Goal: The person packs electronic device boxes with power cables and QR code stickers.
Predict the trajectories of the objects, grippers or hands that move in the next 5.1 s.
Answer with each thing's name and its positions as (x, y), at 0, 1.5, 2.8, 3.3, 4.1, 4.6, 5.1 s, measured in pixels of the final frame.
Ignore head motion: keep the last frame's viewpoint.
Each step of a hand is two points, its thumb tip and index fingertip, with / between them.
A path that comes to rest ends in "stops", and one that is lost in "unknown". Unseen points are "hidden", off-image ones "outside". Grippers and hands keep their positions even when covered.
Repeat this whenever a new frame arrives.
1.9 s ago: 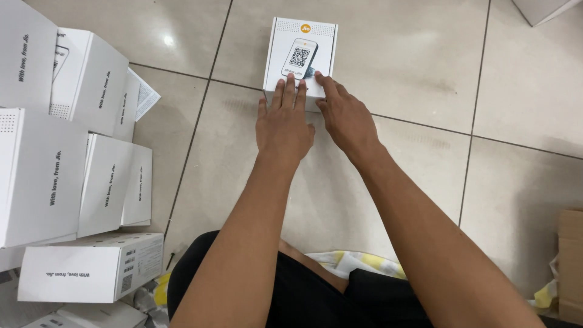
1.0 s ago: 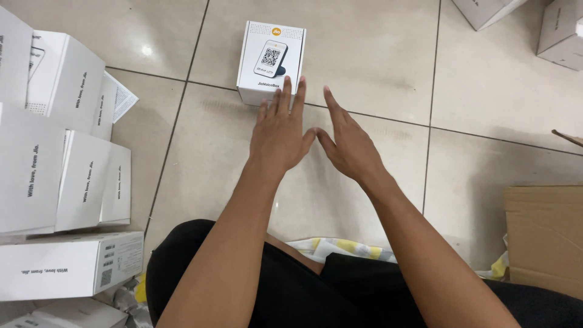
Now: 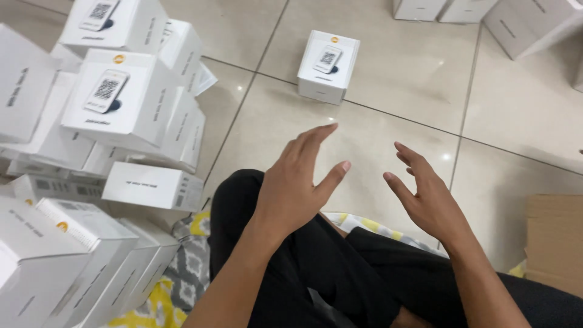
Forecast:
white JioVoiceBox box: (120, 100) (167, 104) (427, 185) (422, 174) (423, 175) (428, 176) (412, 179)
left hand: (349, 166)/(331, 126) (172, 173)/(117, 155) (410, 162)/(388, 150) (415, 171)/(397, 159) (420, 163)/(391, 172) (438, 178)/(382, 158) (401, 166)/(378, 184)
right hand: (385, 174)/(400, 145) (209, 108)/(213, 95) (467, 206)/(474, 212) (453, 194)/(452, 192) (479, 186)/(455, 195) (487, 186)/(468, 192) (492, 189)/(489, 181)

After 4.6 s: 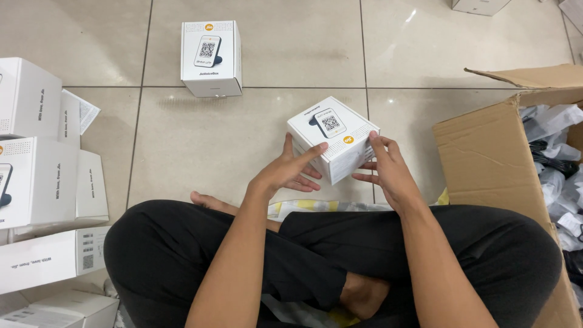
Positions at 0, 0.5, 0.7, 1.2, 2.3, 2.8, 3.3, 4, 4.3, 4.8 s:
white JioVoiceBox box: (332, 138) (325, 145) (317, 145) (323, 144) (320, 131) (322, 135) (326, 136) (325, 145) (327, 146) (330, 149)
left hand: (324, 145)/(282, 137) (298, 140)/(288, 163) (295, 138)/(279, 126) (306, 144)/(292, 141) (287, 132)/(290, 131) (295, 147)/(288, 130) (301, 161)/(292, 132) (313, 158)/(287, 111) (310, 141)/(289, 120) (313, 135)/(291, 128)
right hand: (373, 135)/(369, 142) (379, 136)/(383, 126) (371, 146)/(379, 153) (331, 171)/(347, 161) (354, 152)/(349, 143) (374, 135)/(373, 132) (389, 49)/(392, 57) (361, 95)/(383, 67) (337, 169)/(345, 105) (351, 134)/(353, 108)

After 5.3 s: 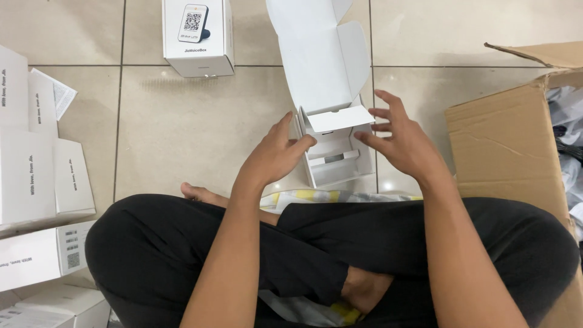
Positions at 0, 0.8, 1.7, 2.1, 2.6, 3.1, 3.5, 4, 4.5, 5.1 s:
left hand: (315, 141)/(288, 114) (310, 135)/(292, 117) outside outside outside outside outside outside outside outside
right hand: (357, 135)/(378, 92) (350, 152)/(370, 111) outside outside (576, 307)/outside outside outside outside outside outside

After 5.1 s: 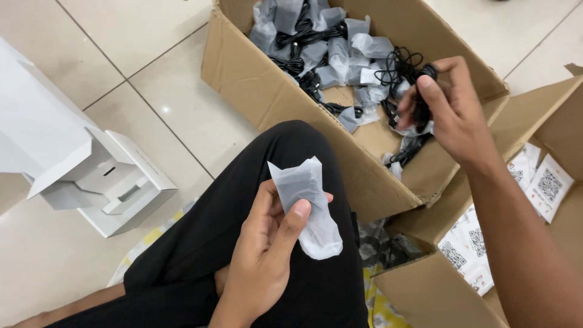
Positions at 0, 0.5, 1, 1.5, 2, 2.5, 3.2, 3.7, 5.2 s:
power adapter in translucent wrap: (306, 207) (95, 239) (79, 197) (111, 191) (99, 201) (88, 210) (80, 206) (80, 206) hidden
coiled black cable: (423, 96) (142, 163) (45, 178) (31, 194) (44, 217) (57, 208) (26, 216) hidden hidden
left hand: (302, 203)/(310, 182) (83, 238)/(101, 210) (74, 213)/(64, 197) (107, 209)/(104, 196) (129, 216)/(105, 200) (129, 216)/(117, 202) (88, 248)/(102, 240) (20, 214)/(10, 198) (82, 234)/(32, 211)
right hand: (421, 82)/(421, 80) (154, 172)/(149, 146) (54, 184)/(47, 169) (48, 195)/(40, 179) (79, 206)/(62, 205) (93, 201)/(76, 200) (66, 217)/(61, 211) (73, 170)/(53, 146) (127, 196)/(83, 171)

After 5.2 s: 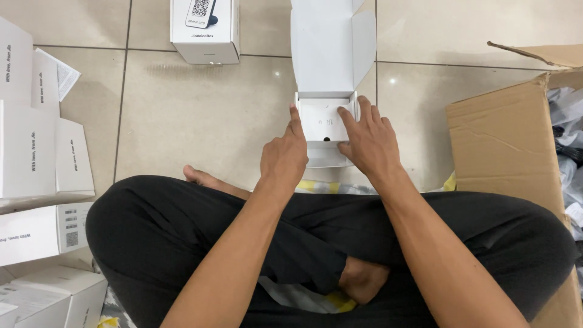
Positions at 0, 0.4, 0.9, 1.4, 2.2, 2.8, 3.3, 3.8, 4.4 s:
left hand: (294, 148)/(286, 106) (292, 149)/(286, 106) (291, 149)/(285, 104) (292, 151)/(289, 104) (299, 167)/(285, 112) (308, 155)/(283, 110) (313, 137)/(280, 91) outside outside
right hand: (343, 149)/(342, 109) (330, 146)/(322, 111) (326, 135)/(328, 113) (324, 145)/(323, 105) (326, 151)/(322, 102) (324, 152)/(316, 108) (341, 152)/(354, 114) outside outside

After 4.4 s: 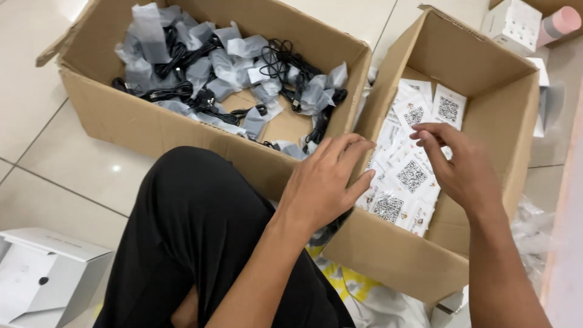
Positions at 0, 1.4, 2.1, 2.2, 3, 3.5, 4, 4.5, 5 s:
QR code sticker: (411, 175) (424, 175) outside outside outside outside outside outside outside
left hand: (371, 174)/(369, 146) (372, 184)/(358, 147) outside outside outside outside outside outside outside
right hand: (420, 134)/(416, 127) (446, 165)/(447, 158) (86, 318)/(62, 262) outside outside outside (20, 326)/outside (55, 326)/outside outside

